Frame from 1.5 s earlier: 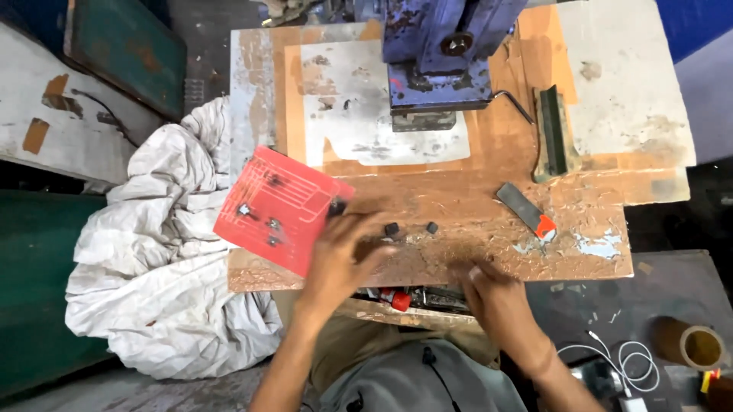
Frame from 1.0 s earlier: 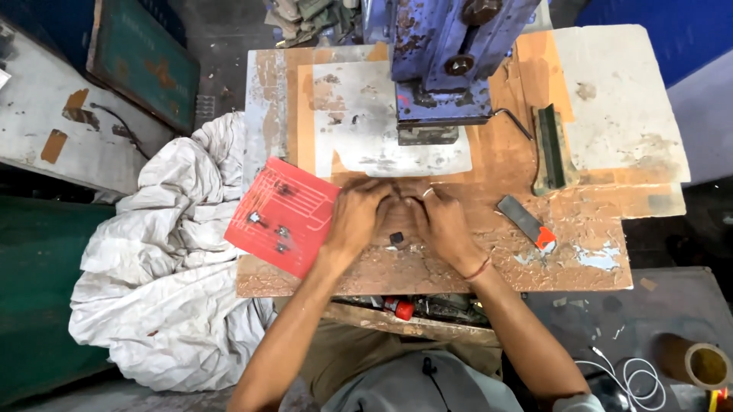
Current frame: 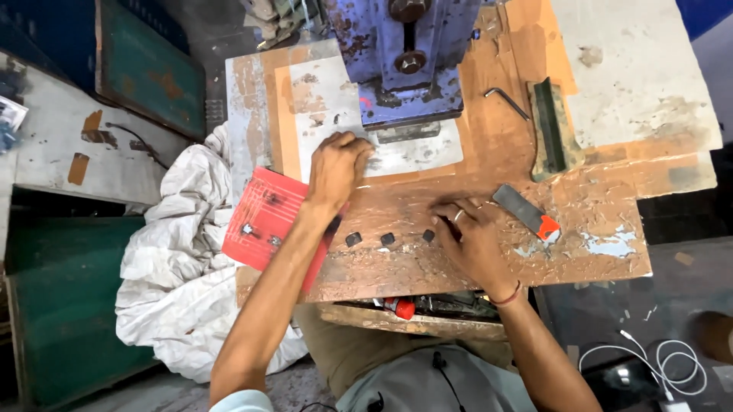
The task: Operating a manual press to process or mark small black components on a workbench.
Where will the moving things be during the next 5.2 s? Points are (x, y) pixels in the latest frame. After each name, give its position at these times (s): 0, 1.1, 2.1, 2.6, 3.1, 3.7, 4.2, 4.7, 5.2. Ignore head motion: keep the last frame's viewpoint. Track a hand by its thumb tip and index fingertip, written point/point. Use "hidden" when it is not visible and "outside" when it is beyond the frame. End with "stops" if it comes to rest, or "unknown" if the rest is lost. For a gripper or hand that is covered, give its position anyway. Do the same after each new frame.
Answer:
left hand: (365, 152)/(366, 150) (369, 156)/(378, 155) (348, 167)/(364, 171) (353, 181)/(370, 177) (341, 172)/(353, 163) (345, 149)/(345, 148) (307, 126)/(311, 124) (266, 269)/(259, 263) (271, 256)/(264, 252)

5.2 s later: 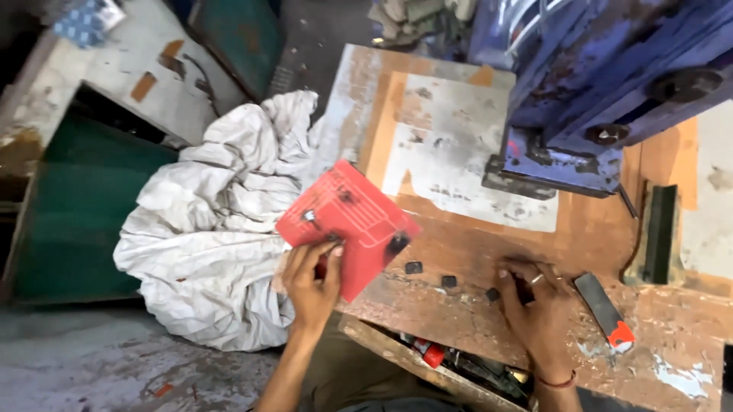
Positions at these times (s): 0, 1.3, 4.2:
left hand: (336, 247)/(332, 240) (333, 335)/(331, 324) (328, 239)/(326, 249)
right hand: (503, 271)/(505, 265) (350, 322)/(350, 312) outside

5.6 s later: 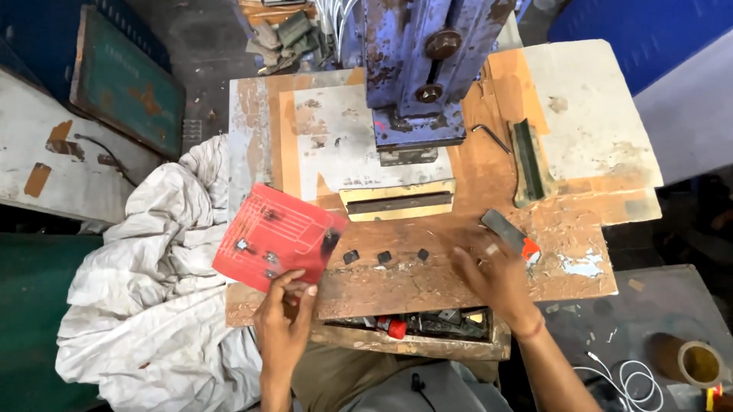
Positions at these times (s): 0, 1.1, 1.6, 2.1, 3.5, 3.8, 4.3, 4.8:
yellowish wooden plate with dark metal bar: (399, 201) (399, 201) (399, 201) (399, 201) (403, 164) stops
red printed card: (281, 240) (281, 240) (284, 259) (276, 262) (273, 255) stops
small thin metal blade: (293, 288) (232, 274) hidden hidden hidden hidden hidden hidden
left hand: (311, 289)/(299, 274) (239, 269)/(228, 266) (242, 267)/(223, 262) (227, 268)/(208, 265) (355, 168)/(353, 161) (351, 170)/(350, 159) (349, 171)/(346, 152) (348, 186)/(343, 141)

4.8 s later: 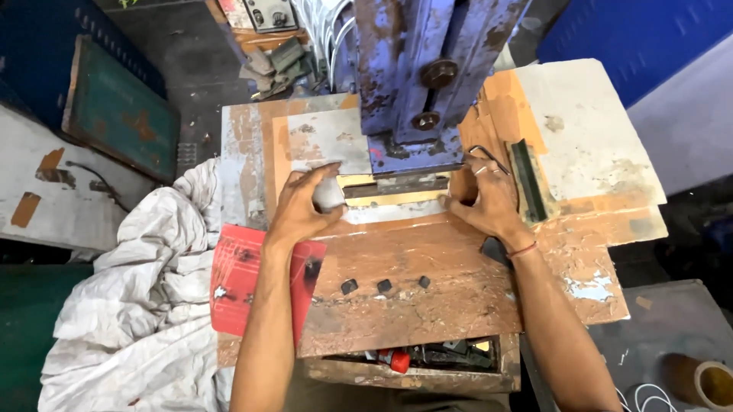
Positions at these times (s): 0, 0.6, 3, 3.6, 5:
left hand: (341, 209)/(334, 163) (351, 209)/(332, 162) outside (367, 356)/(341, 344) (314, 164)/(306, 144)
right hand: (449, 197)/(465, 158) (444, 195)/(461, 157) (465, 181)/(461, 169) (461, 175)/(461, 158) (472, 164)/(467, 157)

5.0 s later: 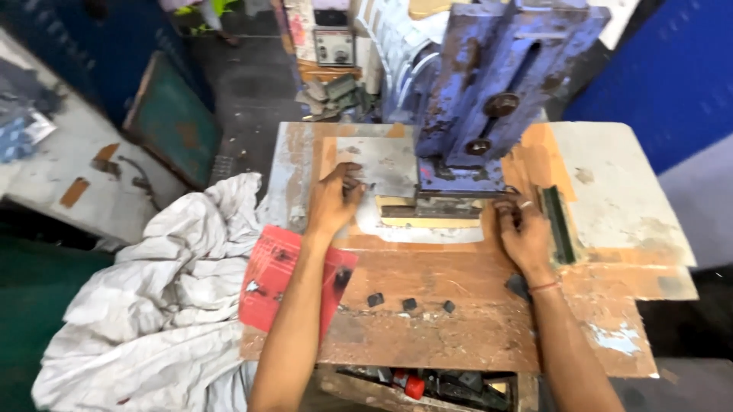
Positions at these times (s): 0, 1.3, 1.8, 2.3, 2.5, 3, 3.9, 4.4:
off-white board panel: (613, 16) hidden hidden hidden hidden hidden (549, 61) (588, 7)
left hand: (361, 186)/(357, 167) (380, 234)/(372, 200) (379, 237)/(374, 203) (380, 236)/(375, 202) (381, 236)/(374, 203) (383, 233)/(376, 199) (378, 227)/(374, 187) (384, 228)/(376, 191)
right hand: (506, 207)/(501, 200) (479, 240)/(499, 204) (480, 242)/(499, 211) (484, 242)/(501, 208) (484, 242)/(500, 206) (482, 240)/(500, 205) (498, 109)/(530, 87) (536, 77)/(541, 85)

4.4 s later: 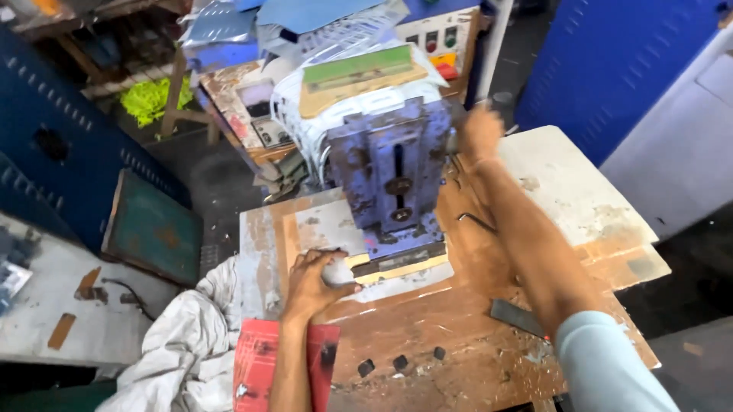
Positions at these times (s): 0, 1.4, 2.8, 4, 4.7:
left hand: (358, 290)/(343, 255) (350, 295)/(338, 263) (337, 283)/(334, 262) (339, 288)/(337, 265) (341, 288)/(338, 265)
right hand: (471, 113)/(478, 118) (454, 278)/(453, 264) (455, 276)/(454, 240) stops

